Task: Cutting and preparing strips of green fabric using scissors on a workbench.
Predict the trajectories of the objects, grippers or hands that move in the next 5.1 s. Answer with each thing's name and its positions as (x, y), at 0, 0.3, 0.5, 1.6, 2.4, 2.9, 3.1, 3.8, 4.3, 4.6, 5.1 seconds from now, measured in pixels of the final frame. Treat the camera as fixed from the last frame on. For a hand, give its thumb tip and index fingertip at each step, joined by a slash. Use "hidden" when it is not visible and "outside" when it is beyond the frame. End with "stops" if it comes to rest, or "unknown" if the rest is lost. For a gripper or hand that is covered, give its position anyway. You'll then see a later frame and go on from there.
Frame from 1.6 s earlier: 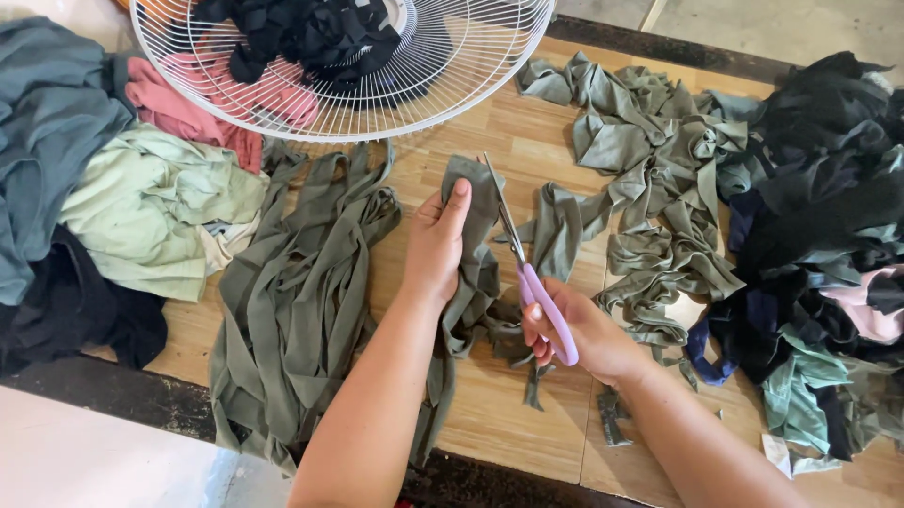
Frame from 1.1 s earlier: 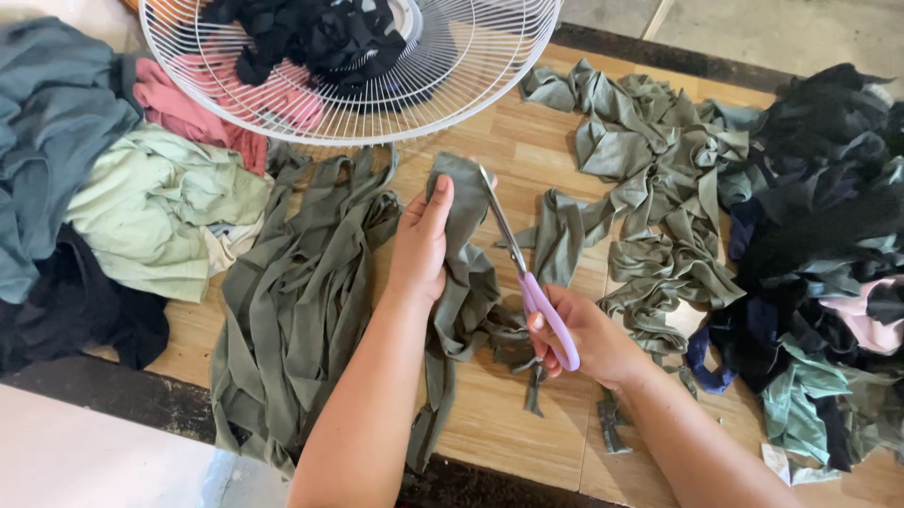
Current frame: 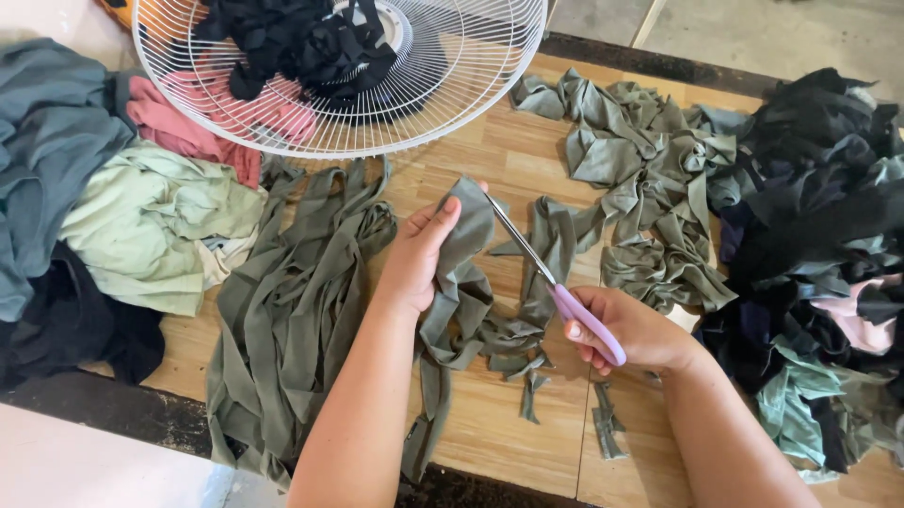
purple-handled scissors: (551, 281) (557, 281) (568, 284) (579, 284) (574, 285) (574, 290) (578, 291) (575, 292) (576, 295) (573, 292) (571, 306)
olive green fabric strip: (460, 279) (464, 283) (470, 286) (479, 292) (472, 294) (468, 296) (468, 297) (469, 296) (467, 299) stops
left hand: (453, 201)/(475, 196) (476, 212)/(503, 206) (479, 215)/(505, 210) (500, 225)/(524, 214) (490, 228)/(502, 228) (482, 231)/(495, 233) (483, 233)/(495, 239) (489, 240)/(494, 243) (489, 250)/(492, 240) (489, 256)/(494, 252) (490, 267)/(491, 262)
right hand: (563, 328)/(569, 331) (568, 330)/(570, 327) (580, 329)/(584, 326) (595, 326)/(595, 325) (594, 325)/(594, 324) (594, 332)/(594, 327) (598, 335)/(595, 327) (598, 336)/(594, 328) (601, 343)/(599, 332) (598, 342)/(576, 325) (595, 348)/(602, 342)

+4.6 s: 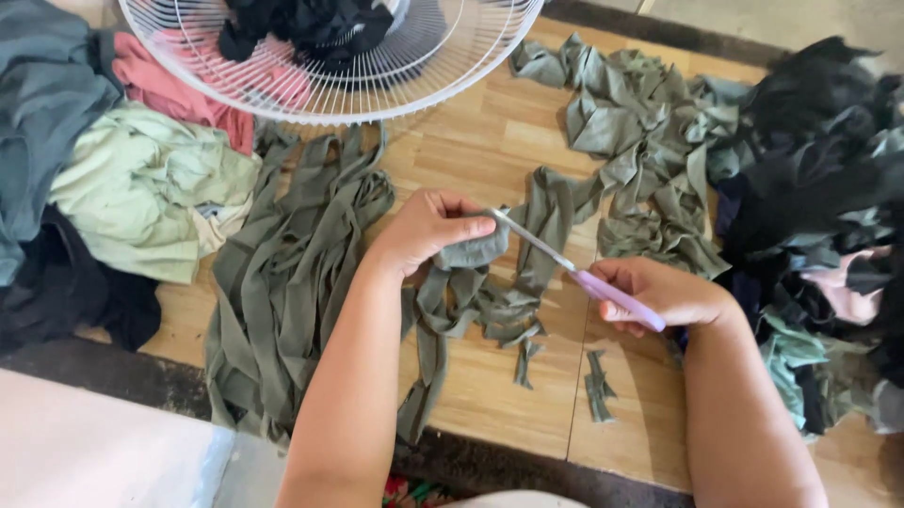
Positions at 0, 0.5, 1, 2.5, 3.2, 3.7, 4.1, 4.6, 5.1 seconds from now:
purple-handled scissors: (572, 270) (570, 283) (568, 292) (632, 193) (654, 200) (646, 184) (652, 185) stops
olive green fabric strip: (463, 275) (465, 282) (464, 298) (532, 264) (535, 271) (542, 262) (539, 273) (544, 255) (550, 257)
left hand: (489, 231)/(494, 227) (489, 243)/(490, 238) (494, 268)/(494, 259) (550, 239)/(550, 207) (555, 256)/(545, 228) (536, 204)/(523, 183) (557, 249)/(545, 218) (549, 238)/(543, 201) (556, 231)/(543, 192)
right hand: (596, 319)/(574, 303) (592, 326)/(600, 320) (596, 336)/(605, 325) (566, 255)/(579, 225) (580, 253)/(594, 222) (577, 242)/(593, 224) (584, 243)/(596, 214) (578, 239)/(596, 216) (586, 232)/(607, 210)

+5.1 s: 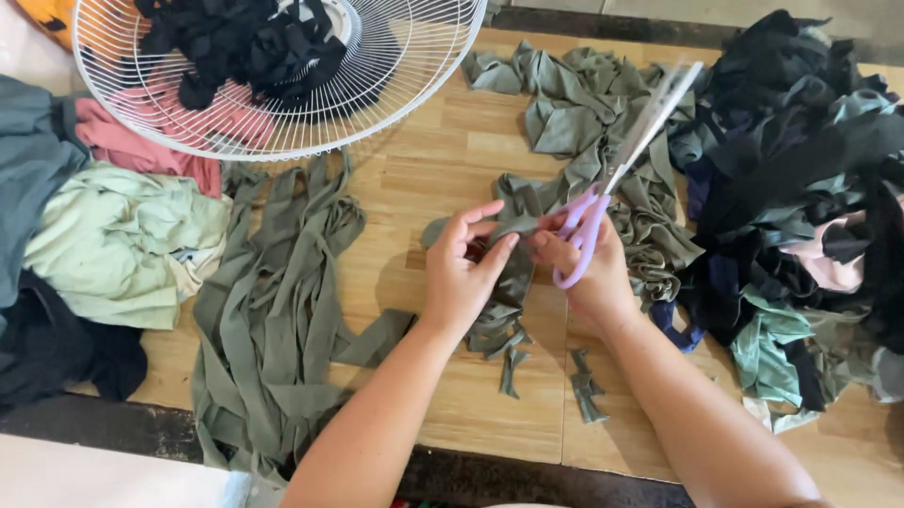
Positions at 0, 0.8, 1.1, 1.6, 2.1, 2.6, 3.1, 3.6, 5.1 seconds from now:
purple-handled scissors: (605, 185) (603, 180) (608, 179) (605, 180) (629, 170) (625, 167) (599, 157) (703, 105) (542, 208)
olive green fabric strip: (513, 261) (519, 260) (522, 264) (518, 266) (525, 265) (523, 264) (515, 270) (530, 250) (489, 257)
left hand: (515, 235)/(496, 200) (525, 250)/(505, 220) (530, 255)/(510, 213) (530, 251)/(504, 214) (535, 252)/(505, 216) (522, 247)/(498, 216) (518, 229)/(500, 196) (537, 188)/(529, 156) (477, 181)/(481, 171)
right hand: (544, 233)/(563, 209) (536, 247)/(552, 225) (545, 240)/(559, 220) (543, 241)/(556, 222) (553, 234)/(568, 215) (547, 238)/(563, 211) (537, 232)/(546, 202) (580, 185)/(606, 151) (549, 257)/(583, 225)

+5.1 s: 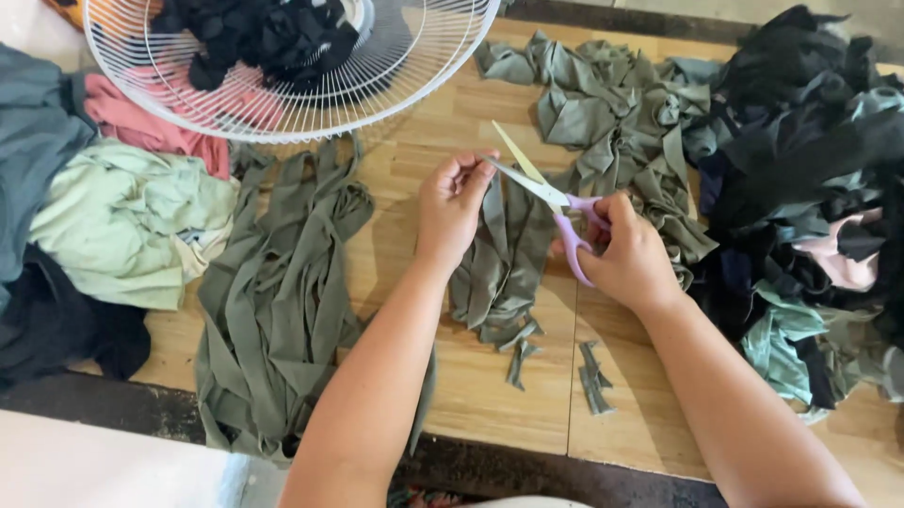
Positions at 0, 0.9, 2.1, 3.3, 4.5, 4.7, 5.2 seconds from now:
purple-handled scissors: (554, 198) (553, 200) (702, 128) (509, 136) (596, 160) (609, 151) (614, 161)
olive green fabric strip: (497, 247) (498, 243) (467, 215) (480, 211) (510, 228) (518, 214) (518, 227)
left hand: (488, 169)/(492, 158) (503, 173)/(506, 169) (293, 146)/(296, 142) (491, 180)/(478, 157) (526, 199)/(519, 195) (533, 201)/(518, 148) (529, 203)/(520, 198)
right hand: (559, 248)/(595, 217) (566, 234)/(599, 221) (647, 179)/(681, 179) (522, 168)/(543, 157) (539, 201)/(559, 180) (545, 191)/(560, 180) (546, 199)/(573, 177)

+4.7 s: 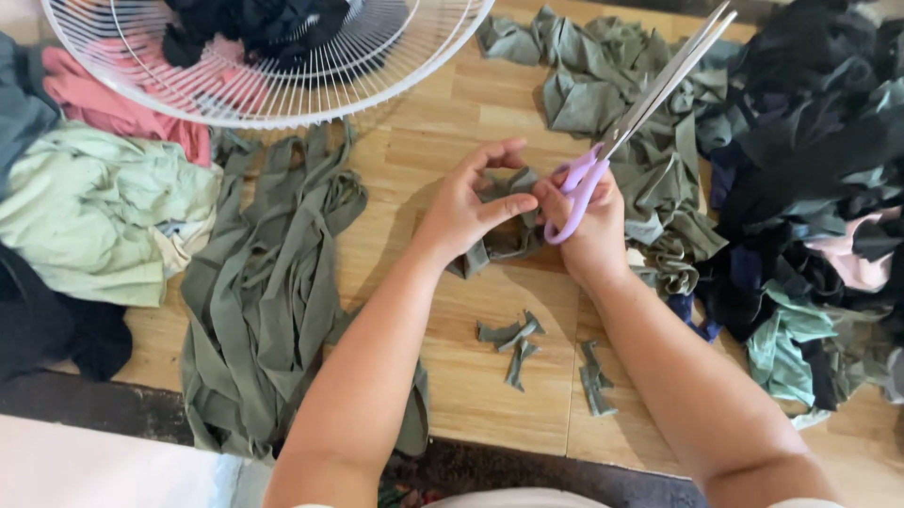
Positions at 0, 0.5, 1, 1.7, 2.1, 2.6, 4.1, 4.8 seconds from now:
purple-handled scissors: (606, 150) (611, 160) (598, 169) (603, 148) (579, 161) (505, 176) stops
olive green fabric strip: (513, 214) (512, 227) (519, 222) (518, 226) (507, 213) (478, 205) stops
left hand: (528, 202)/(513, 147) (523, 203)/(515, 198) (514, 201)/(523, 192) (525, 206)/(521, 180) (500, 186)/(502, 179) (459, 151)/(462, 150) (459, 151)/(463, 139) (465, 155)/(470, 153)
right hand: (540, 190)/(556, 179) (541, 199)/(569, 176) (540, 203)/(561, 179) (538, 196)/(560, 176) (541, 192)/(572, 179) (510, 215)/(552, 194) stops

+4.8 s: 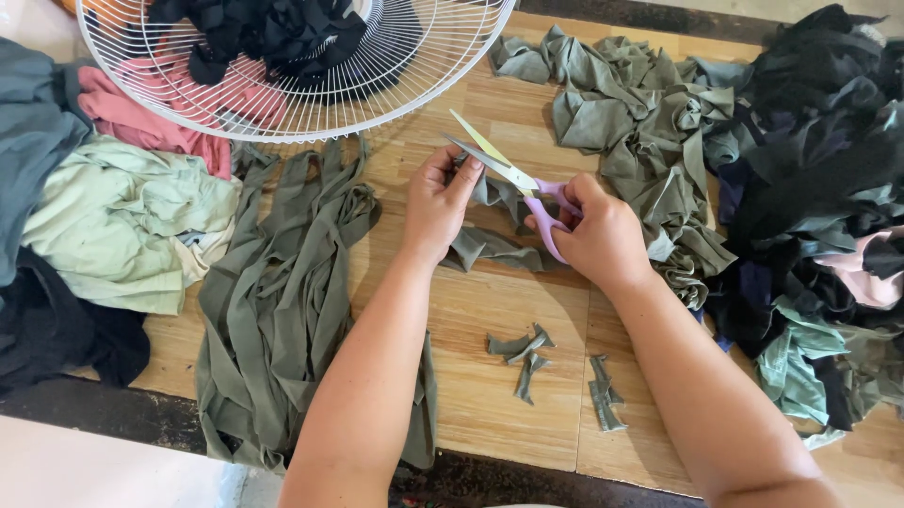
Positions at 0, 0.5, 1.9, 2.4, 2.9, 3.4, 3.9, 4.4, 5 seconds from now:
purple-handled scissors: (524, 182) (560, 144) (569, 158) stops
olive green fabric strip: (493, 209) (494, 210) (528, 219) (503, 239) (535, 221) (532, 223) (521, 230) stops
left hand: (478, 158)/(483, 156) (478, 164)/(483, 157) (530, 197)/(537, 202) (513, 184)/(512, 177) (534, 200)/(523, 205) (526, 213)/(529, 204) (522, 205)/(529, 183) (523, 222)/(518, 147) (524, 206)/(503, 157)
right hand: (527, 216)/(568, 203) (545, 199)/(601, 171) (563, 198)/(561, 195) (517, 230)/(518, 199) (565, 189)/(566, 181) (563, 194)/(570, 177) (536, 212)/(538, 200) (532, 211)/(519, 213) (554, 200)/(555, 201)

